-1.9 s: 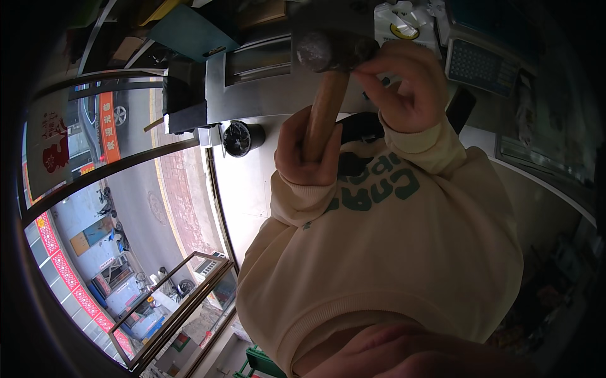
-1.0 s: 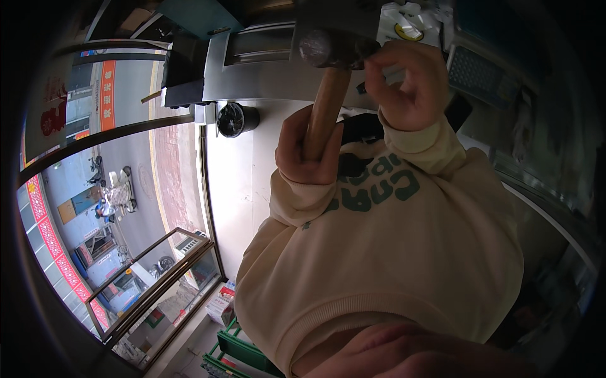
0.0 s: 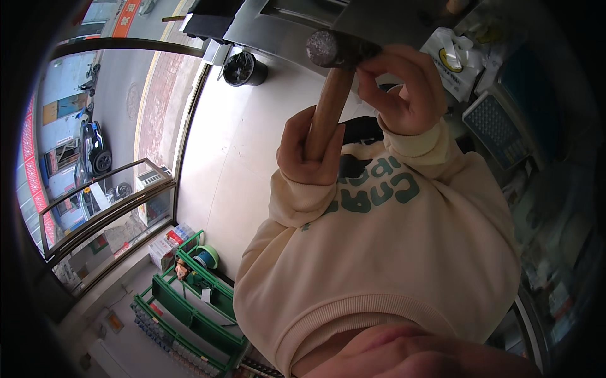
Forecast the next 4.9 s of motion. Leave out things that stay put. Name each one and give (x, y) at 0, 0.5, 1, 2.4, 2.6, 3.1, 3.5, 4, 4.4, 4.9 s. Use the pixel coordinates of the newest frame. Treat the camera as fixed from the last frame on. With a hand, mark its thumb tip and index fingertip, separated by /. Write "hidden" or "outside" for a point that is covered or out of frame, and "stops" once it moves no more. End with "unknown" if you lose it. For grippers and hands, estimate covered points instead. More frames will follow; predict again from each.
small sledgehammer with wooden handle: (338, 80) (307, 61) (264, 56) (152, 118) (145, 118) (135, 95) (134, 87) (130, 77) (119, 67) (117, 79)
left hand: (340, 129)/(315, 109) (308, 110)/(286, 91) (267, 98)/(245, 83) (163, 129)/(162, 131) (154, 124)/(153, 128) (140, 96)/(140, 101) (139, 87)/(138, 92) (133, 82)/(131, 85) (122, 82)/(129, 75) (115, 88)/(123, 81)
right hand: (356, 72)/(370, 57) (323, 48)/(329, 34) (260, 41)/(257, 28) (165, 60)/(165, 54) (174, 56)/(173, 51) (197, 56)/(199, 54) (195, 55)/(197, 53) (130, 51)/(127, 47) (121, 59)/(114, 51) (123, 71)/(117, 59)

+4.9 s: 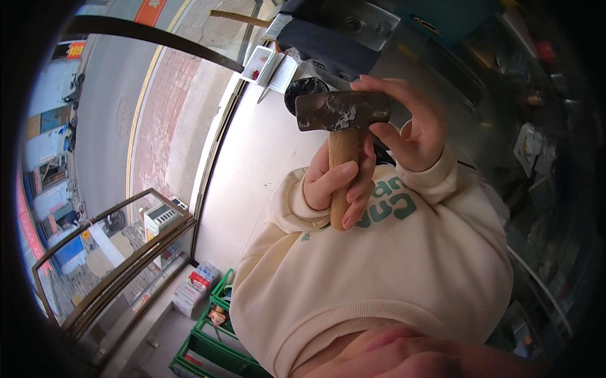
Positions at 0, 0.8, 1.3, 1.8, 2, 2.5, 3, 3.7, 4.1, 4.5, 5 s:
small sledgehammer with wooden handle: (344, 132) (491, 175) (540, 175) (549, 163) (547, 156) (543, 139) (540, 136) (550, 158) (552, 165) (552, 169) (551, 173)
left hand: (347, 161)/(368, 149) (491, 203)/(495, 173) (538, 196)/(540, 173) (547, 182)/(548, 166) (545, 174)/(545, 164) (542, 157)/(540, 152) (539, 154)/(537, 149) (548, 176)/(546, 170) (551, 182)/(549, 177) (550, 188)/(550, 180) (549, 192)/(549, 184)
right hand: (369, 119)/(372, 80) (510, 195)/(519, 190) (551, 195)/(560, 193) (555, 180)/(563, 178) (557, 169)/(563, 167) (552, 153)/(560, 147) (544, 143)/(556, 143) (555, 162)/(565, 162) (555, 166)/(565, 169) (558, 173)/(567, 174) (555, 175)/(565, 177)

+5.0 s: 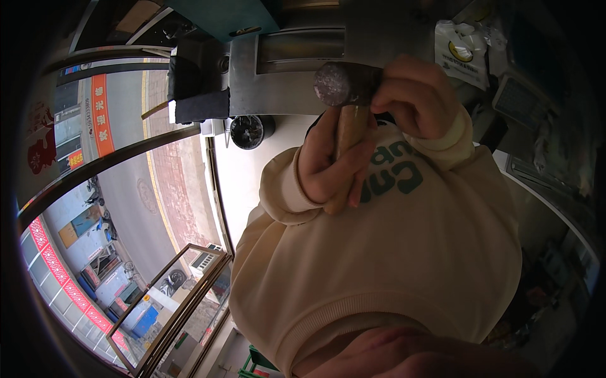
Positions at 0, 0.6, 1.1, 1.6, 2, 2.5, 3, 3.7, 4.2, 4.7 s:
small sledgehammer with wooden handle: (353, 105) (351, 101) (353, 95) (351, 92) (344, 90) (291, 96) (191, 202) (199, 263) (180, 207) (273, 141)
left hand: (361, 143)/(370, 123) (357, 139)/(368, 120) (359, 132)/(370, 112) (358, 128)/(369, 108) (355, 123)/(367, 101) (304, 124)/(320, 103) (198, 204)/(201, 187) (200, 260)/(195, 250) (190, 209)/(188, 193) (296, 171)/(289, 124)
right hand: (370, 99)/(373, 90) (366, 98)/(370, 86) (368, 97)/(377, 79) (370, 93)/(377, 80) (384, 77)/(396, 67) (371, 44)/(378, 27) (190, 119)/(182, 116) (181, 139)/(178, 135) (162, 142)/(159, 138) (279, 139)/(266, 133)

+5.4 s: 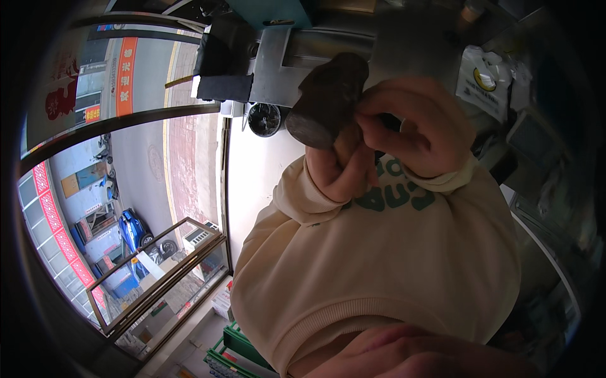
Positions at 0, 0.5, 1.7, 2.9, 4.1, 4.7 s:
small sledgehammer with wooden handle: (334, 113) (323, 101) (321, 109) (306, 112) (315, 87) (319, 82)
left hand: (355, 151)/(344, 101) (340, 140)/(329, 86) (340, 146)/(327, 94) (331, 143)/(323, 111) (342, 121)/(336, 87) (343, 120)/(344, 84)
right hand: (364, 119)/(366, 101) (349, 109)/(350, 91) (347, 117)/(350, 99) (337, 116)/(334, 100) (344, 90)/(351, 65) (358, 86)/(361, 64)

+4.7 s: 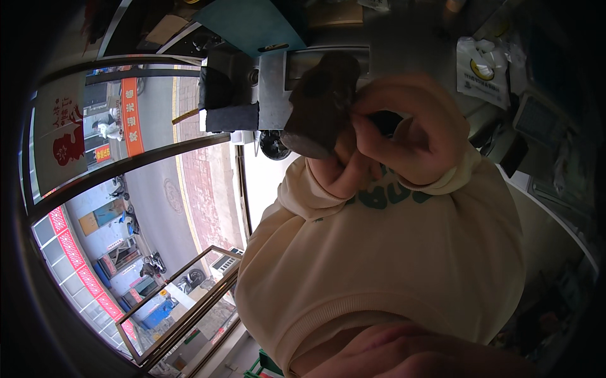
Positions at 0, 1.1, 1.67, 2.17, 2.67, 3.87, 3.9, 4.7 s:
left hand: (356, 148)/(352, 114) (348, 142)/(346, 106) (349, 144)/(334, 96) (353, 142)/(339, 98) (351, 148)/(333, 100) (347, 150)/(321, 94) (348, 150)/(322, 94) (349, 151)/(335, 100)
right hand: (366, 119)/(366, 100) (359, 113)/(358, 95) (360, 111)/(351, 93) (357, 115)/(351, 97) (354, 116)/(351, 94) (353, 113)/(351, 99) (353, 112)/(350, 98) (361, 113)/(355, 95)

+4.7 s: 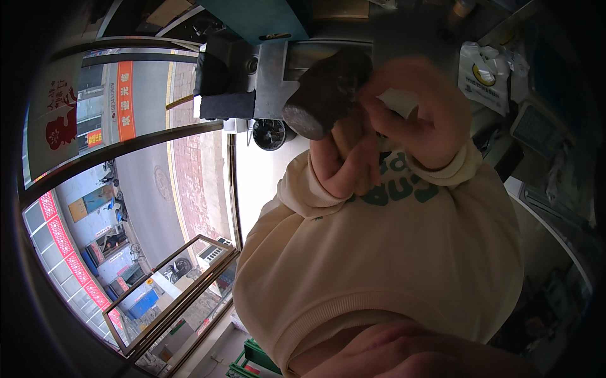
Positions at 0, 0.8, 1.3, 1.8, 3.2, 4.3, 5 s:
right hand: (371, 104)/(368, 84) (363, 102)/(367, 84) (371, 96)/(373, 77) (369, 94)/(373, 78) (378, 100)/(379, 84) (374, 102)/(380, 86) (373, 102)/(384, 83)

